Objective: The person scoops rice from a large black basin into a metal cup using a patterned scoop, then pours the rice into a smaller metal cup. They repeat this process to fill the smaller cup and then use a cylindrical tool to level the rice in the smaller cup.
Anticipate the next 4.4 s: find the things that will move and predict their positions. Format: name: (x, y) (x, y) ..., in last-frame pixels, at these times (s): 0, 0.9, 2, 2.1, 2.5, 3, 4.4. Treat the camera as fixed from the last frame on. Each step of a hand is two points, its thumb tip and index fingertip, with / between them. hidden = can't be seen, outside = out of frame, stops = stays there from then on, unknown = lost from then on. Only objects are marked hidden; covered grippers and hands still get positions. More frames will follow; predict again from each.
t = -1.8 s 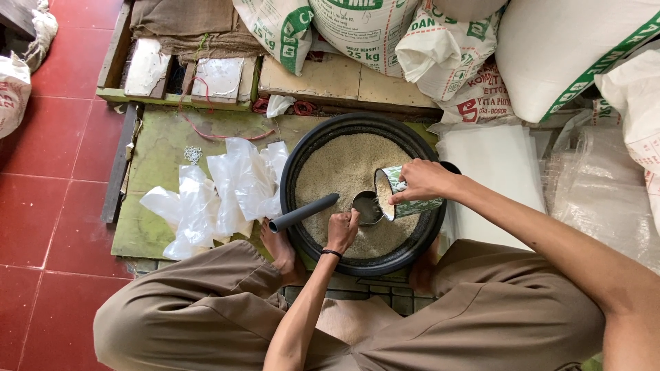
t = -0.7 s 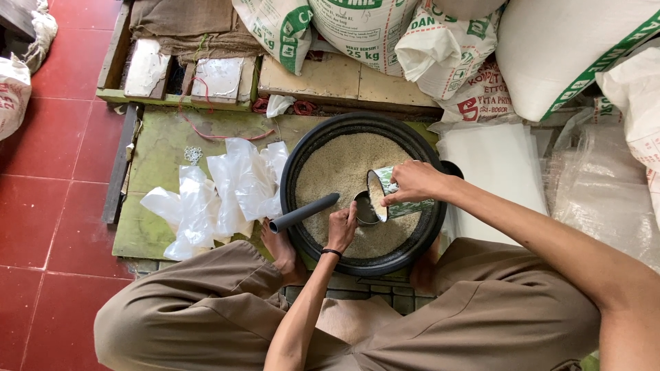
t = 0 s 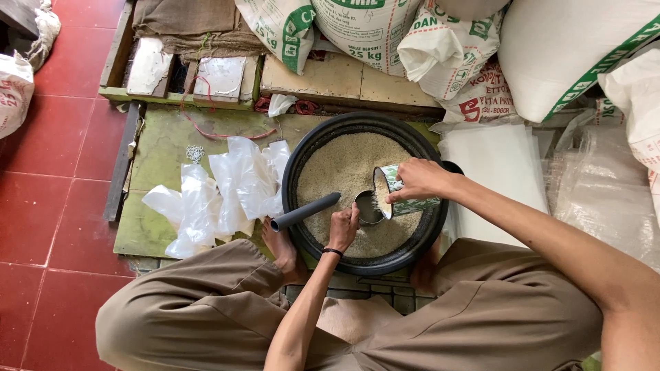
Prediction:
left hand: (355, 204)/(357, 227) (354, 204)/(351, 224) (354, 208)/(355, 227) (354, 206)/(354, 227) (352, 204)/(353, 222) (354, 202)/(349, 218) (355, 201)/(351, 211)

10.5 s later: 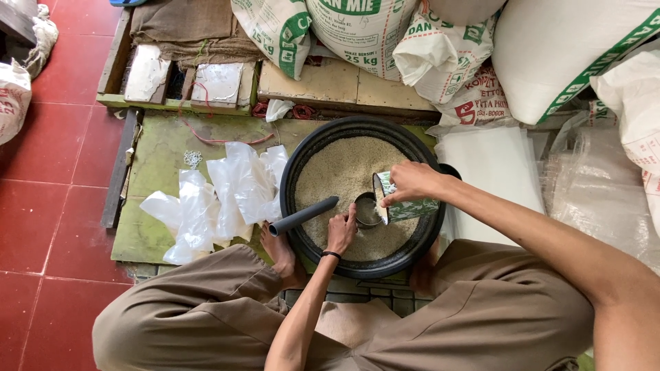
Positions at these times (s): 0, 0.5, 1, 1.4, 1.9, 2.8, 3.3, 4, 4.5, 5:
left hand: (354, 205)/(356, 230) (355, 205)/(357, 229) (354, 205)/(354, 229) (353, 203)/(349, 221) (351, 203)/(354, 205) (352, 202)/(355, 205) (352, 203)/(355, 205) (352, 203)/(355, 203) (352, 203)/(354, 204) (349, 204)/(355, 220)

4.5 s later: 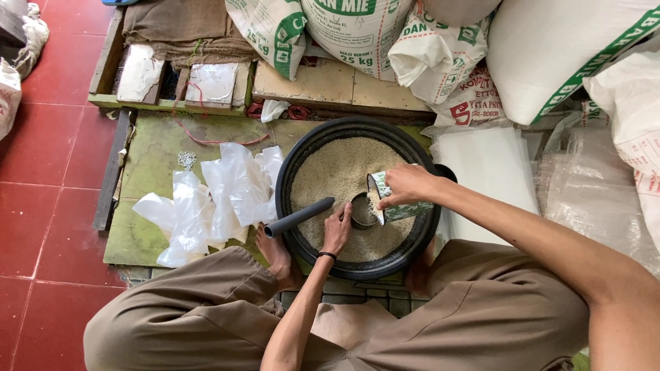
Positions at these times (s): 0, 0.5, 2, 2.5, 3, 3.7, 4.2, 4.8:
left hand: (348, 203)/(350, 204) (345, 204)/(351, 221) (350, 204)/(353, 213) (350, 205)/(352, 202) (351, 204)/(353, 202) (351, 204)/(354, 208) (350, 205)/(352, 203) (349, 205)/(351, 203)

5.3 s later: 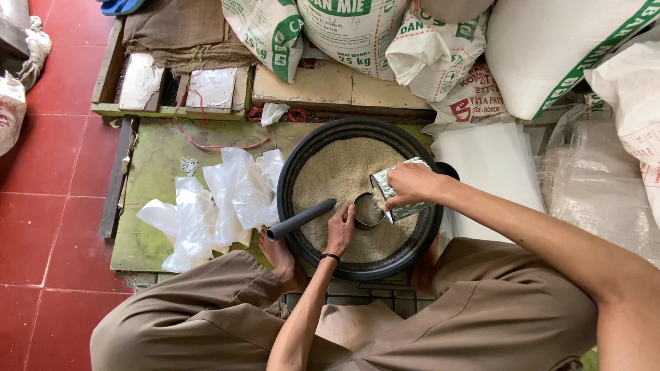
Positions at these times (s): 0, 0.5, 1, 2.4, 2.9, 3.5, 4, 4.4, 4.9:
left hand: (351, 206)/(353, 204) (352, 209)/(349, 224) (355, 210)/(359, 230) (352, 210)/(353, 225) (351, 206)/(352, 219) (350, 208)/(354, 221) (353, 208)/(355, 222) stops
right hand: (390, 212)/(403, 197) (387, 210)/(403, 195) (387, 209)/(402, 195) (380, 211)/(397, 198) (378, 208)/(392, 193) (376, 204)/(392, 193) (377, 205)/(391, 192) (378, 204)/(393, 193) (383, 206)/(396, 192)

